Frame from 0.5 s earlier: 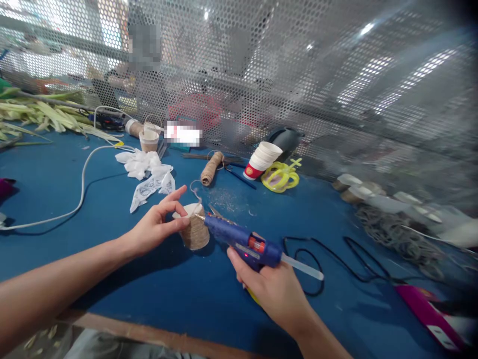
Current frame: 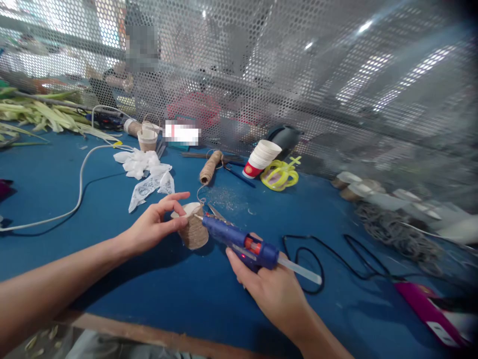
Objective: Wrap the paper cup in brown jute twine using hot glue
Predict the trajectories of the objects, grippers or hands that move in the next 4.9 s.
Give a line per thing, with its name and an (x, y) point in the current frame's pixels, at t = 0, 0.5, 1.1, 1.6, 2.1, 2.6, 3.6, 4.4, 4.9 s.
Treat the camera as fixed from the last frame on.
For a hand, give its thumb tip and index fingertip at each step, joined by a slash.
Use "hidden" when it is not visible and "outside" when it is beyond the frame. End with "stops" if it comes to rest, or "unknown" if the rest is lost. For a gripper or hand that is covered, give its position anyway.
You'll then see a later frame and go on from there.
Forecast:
blue hot glue gun: (241, 242) (240, 243) (239, 245) (243, 240) (239, 244) (244, 239) (247, 232) (251, 222) (252, 195)

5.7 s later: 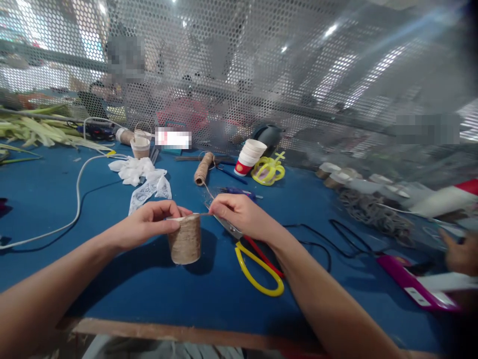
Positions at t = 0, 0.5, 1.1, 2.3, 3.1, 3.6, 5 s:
twine-wrapped paper cup: (185, 239) (182, 242) (188, 254) (189, 240) (184, 237) (183, 237) (194, 276)
brown jute twine strand: (205, 213) (207, 220) (204, 220) (205, 216) (193, 221) (192, 220) (202, 223)
left hand: (183, 221)/(176, 226) (183, 223)/(176, 227) (179, 232)/(177, 235) (179, 234)/(184, 226) (189, 225)/(186, 227) (189, 224)/(184, 227) (186, 248)/(187, 247)
right hand: (208, 204)/(210, 218) (213, 218)/(215, 229) (205, 226)/(197, 221) (205, 230)/(205, 235) (200, 222)/(196, 222) (199, 223)/(193, 226) (210, 199)/(205, 198)

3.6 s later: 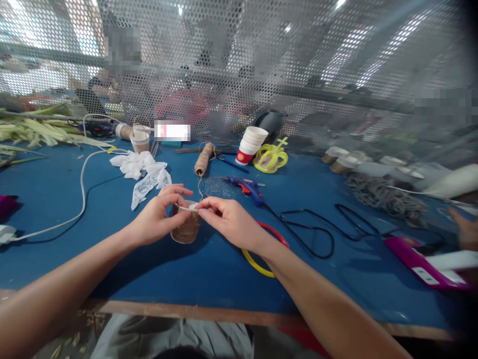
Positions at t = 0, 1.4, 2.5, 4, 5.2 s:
twine-wrapped paper cup: (185, 224) (195, 258) (191, 213) stops
blue hot glue gun: (246, 186) (246, 186) (242, 198) (232, 216) (235, 217)
brown jute twine strand: (193, 208) (204, 212) (184, 185) stops
left hand: (190, 212)/(186, 215) (187, 232)/(187, 232) (187, 204)/(182, 211) stops
right hand: (200, 210)/(194, 214) (210, 187)/(205, 187) (231, 214)/(229, 218) (223, 226)/(222, 228) (226, 225)/(222, 226)

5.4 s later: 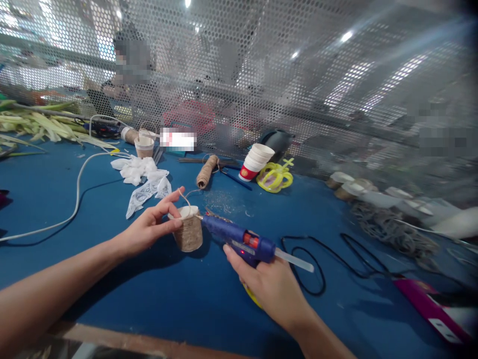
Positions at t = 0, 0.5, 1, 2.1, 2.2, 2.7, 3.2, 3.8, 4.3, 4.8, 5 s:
right hand: (228, 246)/(222, 246) (224, 248)/(221, 248) (228, 245)/(224, 246) (228, 242)/(234, 260) (228, 240)/(234, 259) (227, 244)/(233, 261) (227, 244)/(230, 257) (228, 245)/(231, 259) (225, 247)/(226, 260) (222, 252)/(223, 269) (223, 249)/(222, 259)

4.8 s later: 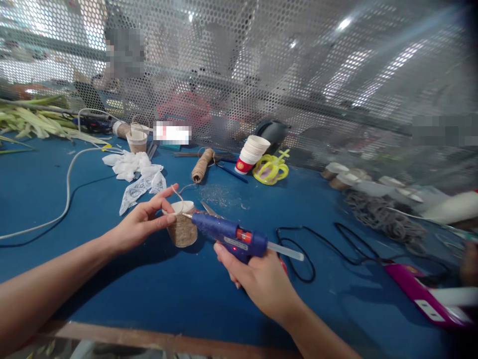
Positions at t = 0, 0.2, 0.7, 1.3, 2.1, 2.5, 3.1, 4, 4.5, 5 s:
twine-wrapped paper cup: (182, 225) (182, 226) (182, 226) (182, 224) (183, 226) (181, 228) (182, 236) (181, 240) (181, 250) (179, 252)
blue hot glue gun: (230, 234) (230, 234) (235, 222) (232, 230) (241, 215) (246, 194) (244, 196) (237, 202) stops
brown jute twine strand: (179, 195) (179, 195) (179, 195) (178, 194) (179, 195) (179, 195) (182, 199) (205, 217) stops
left hand: (176, 216)/(172, 222) (176, 216)/(171, 222) (176, 217)/(171, 224) (177, 216)/(172, 222) (176, 216)/(173, 223) (176, 218)/(170, 224) (178, 230)/(174, 233) (173, 221)/(170, 226) (170, 227)/(168, 231) (167, 225)/(164, 228)
right hand: (216, 245)/(218, 261) (217, 242)/(217, 251) (222, 231)/(229, 250) (218, 239)/(223, 255) (230, 224)/(232, 237) (240, 199)/(243, 208) (213, 192)/(211, 202) (208, 211)/(216, 221) (204, 217)/(213, 225) (206, 222)/(216, 229)

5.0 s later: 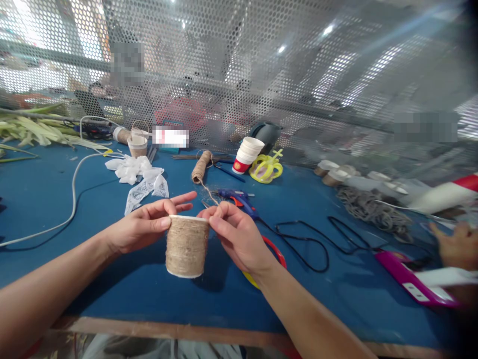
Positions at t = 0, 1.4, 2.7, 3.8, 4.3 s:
twine-wrapped paper cup: (187, 246) (192, 245) (196, 250) (188, 227) (188, 228)
blue hot glue gun: (239, 198) (239, 198) hidden (236, 222) (232, 225)
brown jute twine strand: (211, 214) (189, 231) (184, 210) (180, 198) (181, 199)
left hand: (174, 222)/(172, 225) (191, 233)/(188, 234) (192, 246)/(185, 248) (183, 216)/(177, 218) (184, 216)/(177, 220)
right hand: (209, 217)/(219, 224) (198, 229)/(205, 237) (218, 190)/(219, 195) (224, 237)/(229, 247) (224, 240)/(221, 244)

